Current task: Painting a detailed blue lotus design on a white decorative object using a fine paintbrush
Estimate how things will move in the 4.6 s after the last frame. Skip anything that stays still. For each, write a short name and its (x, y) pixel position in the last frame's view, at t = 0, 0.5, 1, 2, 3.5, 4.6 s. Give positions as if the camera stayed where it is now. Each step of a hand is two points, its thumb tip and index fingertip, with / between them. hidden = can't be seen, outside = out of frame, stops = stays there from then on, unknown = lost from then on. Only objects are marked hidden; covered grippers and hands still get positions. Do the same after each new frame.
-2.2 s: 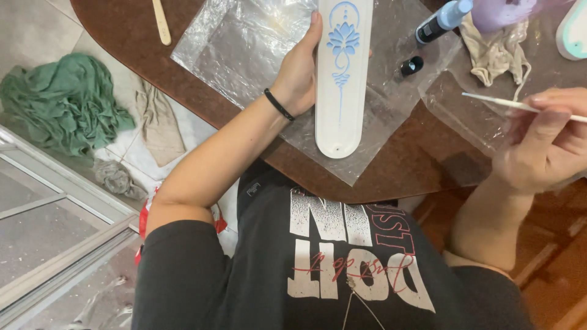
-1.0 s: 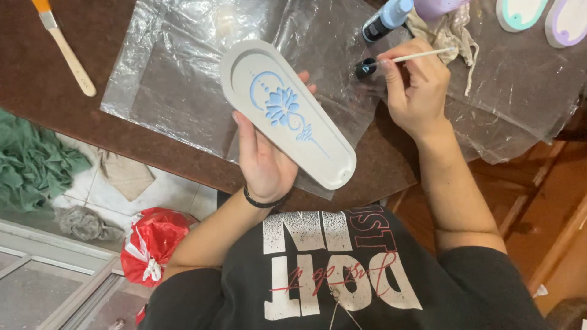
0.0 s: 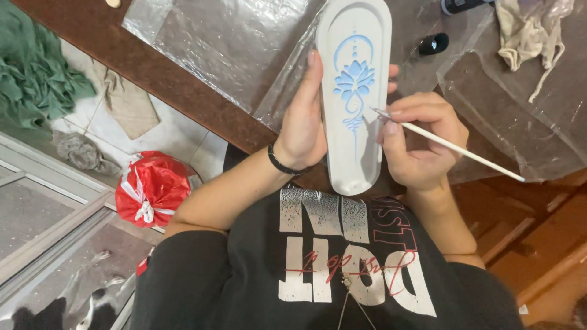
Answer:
white oblong tray with blue lotus design: (354, 93) (360, 98) (359, 99) (361, 100) (366, 100) (366, 100)
fine white-handled paintbrush: (446, 143) (426, 154) (422, 158) (422, 159) (419, 172) (421, 170)
left hand: (314, 57)/(379, 54) (321, 58)/(386, 67) (321, 60)/(386, 69) (324, 62)/(387, 71) (331, 68)/(392, 77) (331, 67)/(393, 78)
right hand: (391, 118)/(397, 117) (375, 127)/(390, 132) (372, 130)/(384, 136) (373, 130)/(384, 135) (375, 134)/(389, 141) (375, 135)/(389, 141)

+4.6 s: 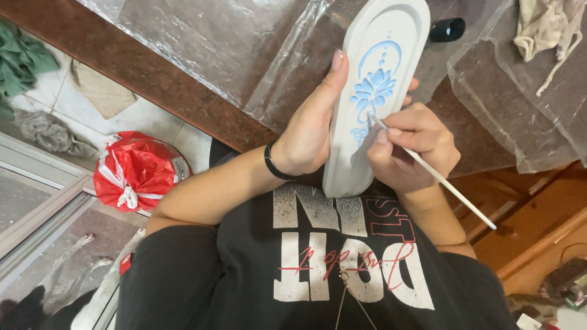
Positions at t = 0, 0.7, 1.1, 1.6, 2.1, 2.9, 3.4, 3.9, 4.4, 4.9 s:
fine white-handled paintbrush: (432, 171) (435, 167) (434, 167) (438, 169) (450, 165) (429, 169) stops
right hand: (382, 131)/(398, 139) (386, 127)/(399, 135) (384, 125)/(398, 134) (387, 128)/(398, 137) (396, 129)/(416, 133) (380, 127)/(396, 137) stops

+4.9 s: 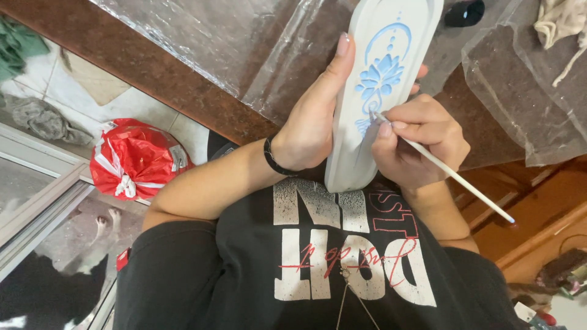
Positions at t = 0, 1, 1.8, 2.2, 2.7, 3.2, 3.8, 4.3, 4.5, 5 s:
fine white-handled paintbrush: (443, 166) (445, 167) (445, 165) (446, 166) (446, 163) (513, 161) (499, 154) (454, 161) (450, 160) (449, 159)
right hand: (387, 121)/(402, 130) (390, 121)/(405, 130) (390, 119)/(404, 128) (391, 121)/(404, 129) (393, 119)/(406, 127) (491, 119)/(500, 129) (475, 115)/(483, 114) (403, 114)/(409, 126) stops

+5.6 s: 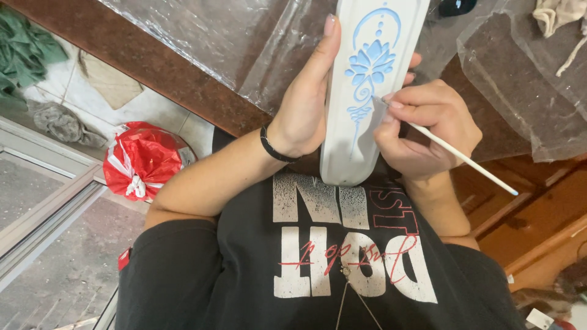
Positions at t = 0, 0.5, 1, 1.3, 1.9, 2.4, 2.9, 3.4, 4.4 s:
fine white-handled paintbrush: (446, 145) (453, 143) (443, 144) (441, 142) (442, 144) (443, 146) (446, 147) (466, 148) (487, 128)
right hand: (395, 100)/(398, 111) (399, 99)/(406, 109) (390, 99)/(404, 109) (390, 96)/(401, 107) (389, 98)/(403, 109) (391, 98)/(403, 113) (391, 101)/(404, 114) (410, 106)/(422, 113) (458, 93)/(462, 97)

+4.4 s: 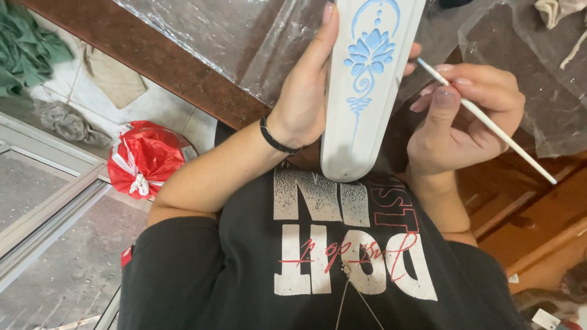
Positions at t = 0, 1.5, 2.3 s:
white oblong tray with blue lotus design: (370, 62) (351, 72) (352, 52)
fine white-handled paintbrush: (486, 121) outside outside
left hand: (330, 13)/(405, 23) outside/(278, 19) (567, 15)/outside
right hand: (457, 86)/(461, 90) outside outside

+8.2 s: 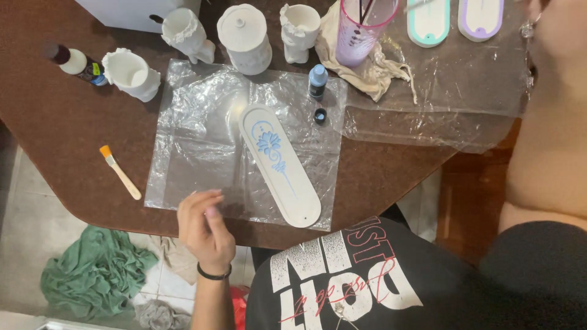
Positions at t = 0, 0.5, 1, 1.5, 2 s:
thin reddish-brown paintbrush: hidden (425, 55) (409, 61) (420, 42) (414, 62)
left hand: (212, 209)/(225, 200) (391, 148)/(379, 104) (396, 151)/(379, 106) stops
right hand: outside/(509, 11) (437, 43)/(432, 47) (409, 56)/(404, 62) (391, 52)/(386, 56) (392, 64)/(384, 69)

